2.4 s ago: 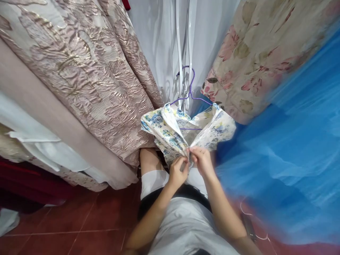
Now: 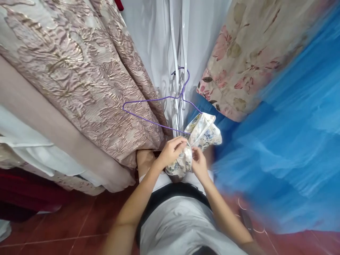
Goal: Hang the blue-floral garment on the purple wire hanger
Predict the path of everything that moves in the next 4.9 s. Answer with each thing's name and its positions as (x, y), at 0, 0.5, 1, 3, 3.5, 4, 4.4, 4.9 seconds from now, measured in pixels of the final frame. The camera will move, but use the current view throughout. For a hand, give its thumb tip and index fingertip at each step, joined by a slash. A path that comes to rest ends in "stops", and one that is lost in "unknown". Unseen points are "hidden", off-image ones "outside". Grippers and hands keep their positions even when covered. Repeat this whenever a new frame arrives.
white blue-floral garment: (191, 145) (184, 189) (201, 162) (150, 178) (161, 148) (165, 144) (164, 146) (168, 144)
purple wire hanger: (173, 110) (173, 110) (173, 110) hidden hidden (165, 106) stops
left hand: (185, 144)/(187, 146) (183, 178)/(192, 168) (172, 159)/(166, 159) unknown
right hand: (187, 155)/(189, 150) (179, 183)/(183, 182) (229, 148)/(233, 147) (187, 192)/(177, 165) (183, 180)/(177, 176) (177, 161)/(178, 156) (171, 158)/(172, 161) (173, 162)/(174, 166)

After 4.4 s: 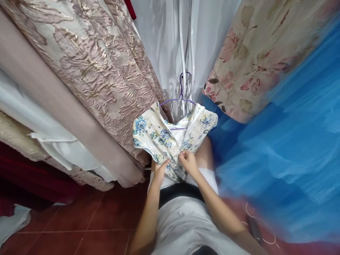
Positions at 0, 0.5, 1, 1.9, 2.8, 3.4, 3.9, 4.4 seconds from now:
white blue-floral garment: (173, 144) (176, 142) (177, 137) (182, 137) (186, 141) (192, 171) (190, 141) (185, 141)
left hand: (168, 158)/(162, 151) (182, 160)/(182, 157) (185, 166)/(185, 169) (180, 109)/(181, 113) (152, 126)/(152, 129) (192, 158)/(191, 160) (170, 141)/(167, 148) (147, 129)/(148, 130)
right hand: (179, 155)/(180, 158) (182, 158)/(182, 162) (181, 119)/(181, 124) (181, 116)/(183, 123) (181, 160)/(183, 163) (200, 156)/(200, 162) (204, 104)/(207, 110) (199, 110)/(201, 115)

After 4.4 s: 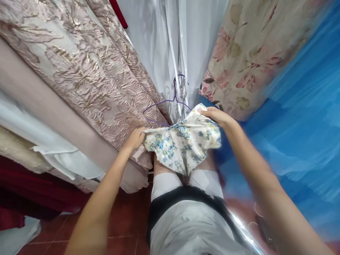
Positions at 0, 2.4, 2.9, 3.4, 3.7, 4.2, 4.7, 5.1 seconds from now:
white blue-floral garment: (184, 143) (179, 149) (182, 143) (185, 141) (185, 142) (186, 139) (184, 137) (183, 138)
purple wire hanger: (173, 110) hidden (183, 109) stops
right hand: (195, 111)/(198, 116) (183, 184)/(176, 186) (184, 160)/(184, 161) (185, 160)/(188, 163) (187, 159)/(190, 165) (187, 157)/(188, 162) (186, 114)/(187, 119) (185, 106)/(187, 112)

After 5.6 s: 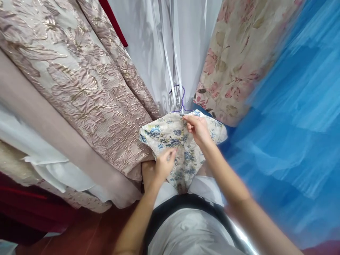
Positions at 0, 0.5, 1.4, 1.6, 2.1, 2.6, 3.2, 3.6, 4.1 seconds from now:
white blue-floral garment: (182, 145) (180, 148) (191, 146) (192, 156) (186, 185) (201, 171) (194, 155) (182, 145) (178, 147)
left hand: (175, 153)/(179, 151) (177, 113)/(178, 118) (173, 151)/(176, 154) (180, 153)/(183, 157) (188, 162)/(188, 163) (174, 161)/(171, 165) (158, 157)/(159, 158) (139, 135)/(143, 133) (128, 138)/(130, 125)
right hand: (185, 117)/(184, 121) (180, 123)/(184, 130) (184, 159)/(186, 147) (198, 152)/(204, 143) (184, 172)/(185, 175) (235, 146)/(234, 152) (203, 112)/(206, 116) (200, 118)/(199, 120) (196, 120)/(198, 123)

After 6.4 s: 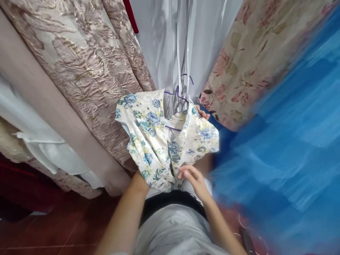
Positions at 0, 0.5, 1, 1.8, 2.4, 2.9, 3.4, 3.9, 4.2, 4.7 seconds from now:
white blue-floral garment: (166, 142) (167, 147) (170, 146) (173, 142) (174, 146) (175, 145) (182, 151) (182, 178) (193, 163) (182, 152)
right hand: (184, 172)/(179, 171) (175, 157)/(178, 155) (177, 158)/(178, 163) (176, 125)/(179, 133) (176, 125)/(177, 130) (174, 137)/(177, 142) (170, 166)/(171, 166) (184, 163)/(185, 168) (215, 140)/(217, 142) (197, 121)/(201, 125)

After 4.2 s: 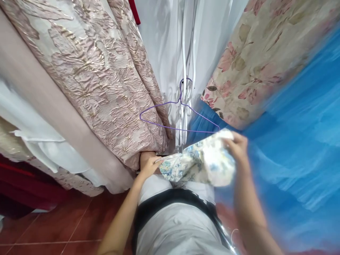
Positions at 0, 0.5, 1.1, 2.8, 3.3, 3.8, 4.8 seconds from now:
white blue-floral garment: (198, 161) (186, 151) (182, 137) (168, 146) (175, 144) (176, 146) (184, 141)
purple wire hanger: (180, 115) (180, 115) (180, 115) hidden hidden (196, 111) (196, 111)
left hand: (167, 162)/(163, 167) (150, 148)/(148, 149) (143, 108)/(148, 109) unknown
right hand: (221, 138)/(223, 141) (202, 119)/(206, 123) (202, 121)/(202, 122) (177, 194)/(169, 195) (172, 193)/(167, 197) (181, 166)/(180, 163) (188, 160)/(190, 170)

